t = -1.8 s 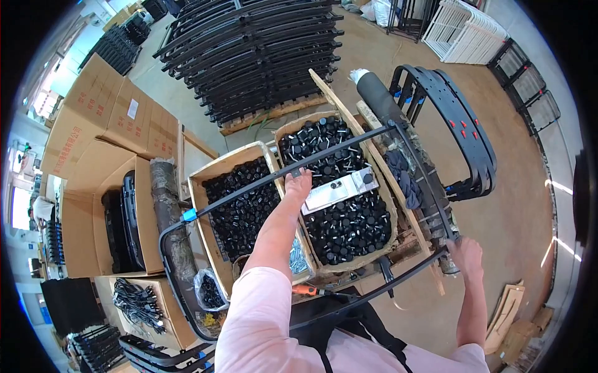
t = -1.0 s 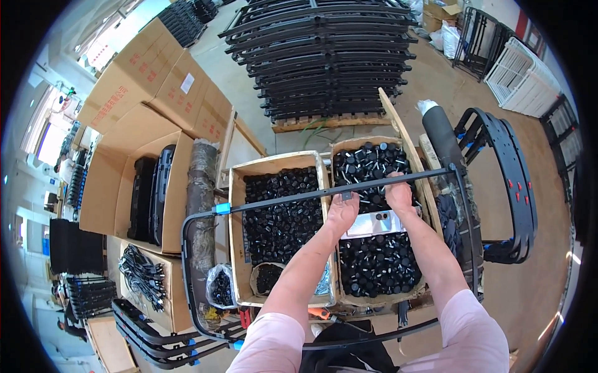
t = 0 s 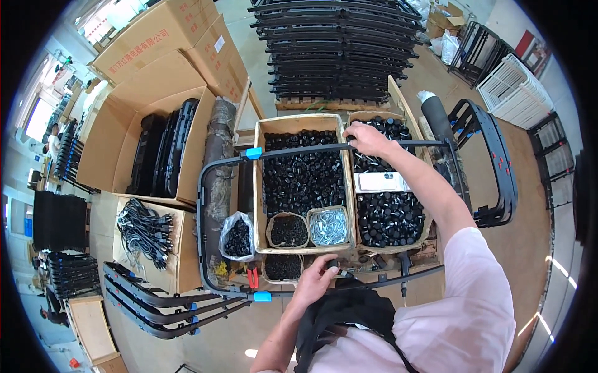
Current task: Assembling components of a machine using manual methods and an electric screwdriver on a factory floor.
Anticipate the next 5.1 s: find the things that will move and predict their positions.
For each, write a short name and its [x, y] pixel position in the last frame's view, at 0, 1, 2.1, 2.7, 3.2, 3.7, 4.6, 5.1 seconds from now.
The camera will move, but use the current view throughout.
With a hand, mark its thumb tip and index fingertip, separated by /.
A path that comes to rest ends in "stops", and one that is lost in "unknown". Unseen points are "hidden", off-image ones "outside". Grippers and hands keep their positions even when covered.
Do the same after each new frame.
black threaded knob: [350, 139] [340, 128] hidden hidden hidden [355, 125] stops
black threaded knob: [334, 265] [363, 289] [371, 285] [370, 285] [371, 286] [371, 286] stops
left hand: [337, 269]/[335, 256] [363, 296]/[367, 284] [368, 291]/[371, 286] [371, 292]/[375, 278] [379, 290]/[380, 283] [371, 292]/[374, 280] [375, 293]/[370, 276] [369, 294]/[379, 283]
right hand: [353, 143]/[346, 136] [340, 136]/[343, 128] [346, 139]/[352, 133] [338, 132]/[352, 131] [362, 145]/[362, 139] [360, 134]/[361, 132] [356, 136]/[357, 134] [362, 140]/[364, 138]

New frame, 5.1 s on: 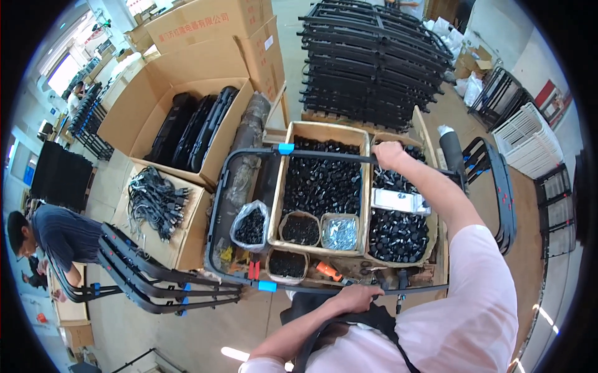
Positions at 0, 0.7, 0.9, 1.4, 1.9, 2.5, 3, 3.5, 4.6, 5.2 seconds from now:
black power cord: hidden hidden hidden [151, 194] [143, 196] [79, 186] [195, 227] [298, 271] [311, 273] [308, 265]
left hand: [370, 301]/[380, 292] [349, 269]/[345, 241] [241, 219]/[233, 212] [151, 186]/[152, 194] [142, 191]/[145, 189] [73, 182]/[77, 172] [201, 236]/[209, 230] [295, 288]/[292, 282] [304, 288]/[296, 285] [303, 282]/[295, 279]
right hand: [385, 158]/[386, 157] [373, 177]/[375, 163] [374, 258]/[376, 251] [379, 290]/[393, 290] [384, 299]/[396, 286] [392, 299]/[396, 291] [375, 298]/[391, 295] [379, 306]/[386, 299] [385, 306]/[388, 296] [371, 292]/[379, 286]

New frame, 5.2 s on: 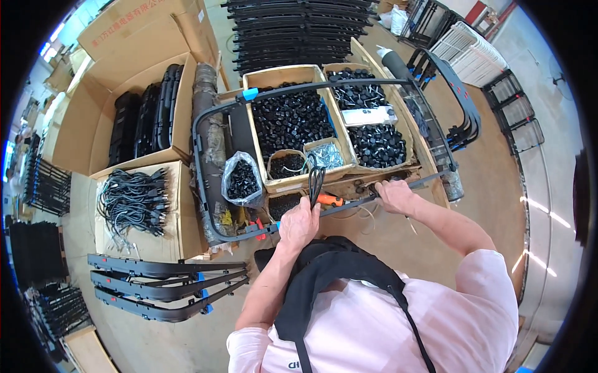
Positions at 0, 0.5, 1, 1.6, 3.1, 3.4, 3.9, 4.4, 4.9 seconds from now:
black power cord: [315, 188] [340, 191] [347, 206] [343, 225] [268, 259] [270, 263] [264, 256] [259, 257] [259, 253]
left hand: [317, 207]/[308, 208] [341, 213]/[336, 213] [356, 215]/[363, 225] [317, 258]/[306, 249] [256, 252]/[264, 247] [251, 253]/[257, 252] [249, 243]/[255, 242] stops
right hand: [379, 198]/[383, 190] [361, 154]/[353, 170] [341, 110]/[338, 114] [362, 106]/[342, 105] [285, 267]/[276, 264] [278, 269]/[274, 271] [273, 260]/[270, 263] [268, 262]/[265, 265] [262, 257]/[260, 263]

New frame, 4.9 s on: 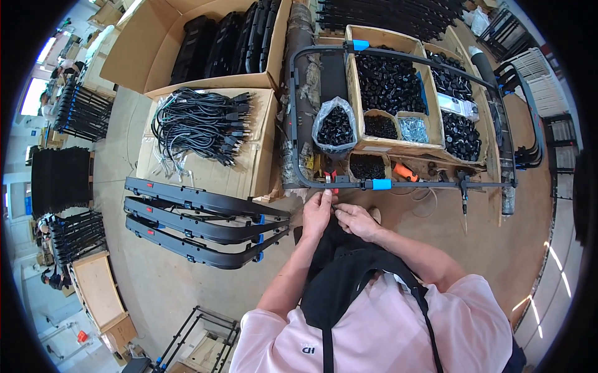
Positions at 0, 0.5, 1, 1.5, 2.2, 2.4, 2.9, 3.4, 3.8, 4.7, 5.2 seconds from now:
black power cord: [334, 207] [332, 206] [329, 203] [328, 195] [322, 179] [321, 180] [318, 177] [319, 180] [320, 179] [325, 177] [328, 189]
small black plastic cord clip: hidden hidden hidden hidden hidden hidden hidden hidden [328, 120] [352, 140] [347, 199]
left hand: [329, 194]/[331, 196] [336, 227]/[336, 217] [320, 221]/[323, 229] [328, 219]/[332, 220] [325, 196]/[328, 195] [324, 196]/[328, 197] [323, 196]/[329, 200] [324, 195]/[329, 199] [324, 193]/[330, 195] [329, 189]/[334, 192] [327, 189]/[329, 191]
right hand: [336, 213]/[332, 218] [330, 197]/[323, 201] [337, 171]/[348, 173] [344, 128]/[339, 138] [322, 133]/[327, 138] [307, 137]/[309, 140] [304, 140]/[305, 140] [342, 122]/[339, 119] [329, 126]/[334, 120] [357, 135]/[352, 138] [352, 198]/[349, 199]

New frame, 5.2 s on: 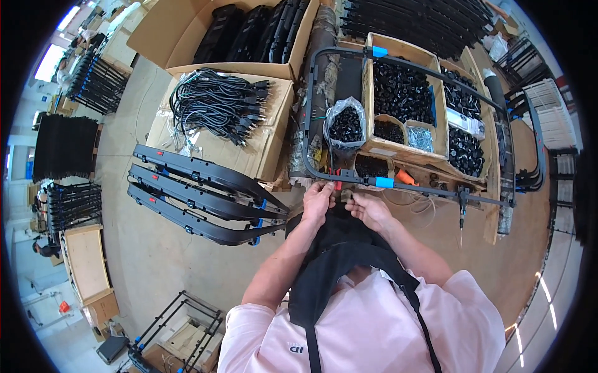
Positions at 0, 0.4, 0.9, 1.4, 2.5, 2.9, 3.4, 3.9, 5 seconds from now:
black power cord: [332, 183] [328, 187] [334, 187] [326, 186] [327, 189] [328, 189] [335, 185] [333, 188] [317, 195]
red-handled pliers: [337, 179] [337, 179] [337, 179] [337, 179] [337, 179] [337, 179] [337, 179] [337, 174] [340, 205]
small black plastic cord clip: [349, 196] [332, 188] [334, 194] hidden [322, 193] [323, 193] hidden hidden hidden
left hand: [331, 182]/[332, 185] [328, 184]/[328, 186] [329, 193]/[330, 194] [329, 193]/[330, 188] [326, 194]/[329, 194] [325, 194]/[328, 194] [325, 192]/[328, 194] [328, 195]/[331, 199] [326, 189]/[330, 193]
right hand: [354, 194]/[351, 195] [335, 184]/[330, 186] [341, 193]/[341, 189] [331, 191]/[326, 184] [330, 192]/[324, 188] [328, 192]/[326, 188] [342, 206]/[345, 197] [327, 178]/[335, 177] [348, 220]/[350, 197]

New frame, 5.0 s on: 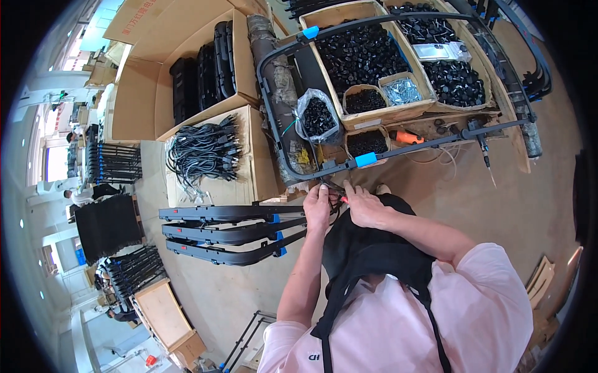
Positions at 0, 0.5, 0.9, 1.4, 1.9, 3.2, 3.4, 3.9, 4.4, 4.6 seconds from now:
black power cord: [325, 190] [323, 189] [312, 180] [316, 172] [320, 173] [316, 181] [316, 178] [317, 198] stops
red-handled pliers: [340, 195] [343, 198] [333, 207] [326, 208] [324, 206] [334, 163] stops
left hand: [323, 185]/[330, 186] [323, 183]/[329, 182] [301, 167]/[304, 166] [321, 151]/[313, 157] [322, 148]/[315, 154] [318, 152]/[312, 162] [317, 150]/[312, 154] [283, 145]/[270, 143] [283, 148]/[275, 145] [282, 139]/[266, 137]
right hand: [354, 206]/[350, 183] [356, 213]/[347, 179] [347, 218]/[341, 184] [337, 216]/[332, 186] [331, 215]/[335, 185] [332, 182]/[337, 179] [337, 183]/[341, 182] [475, 134]/[470, 132] [473, 134]/[471, 136] [478, 132]/[476, 135]

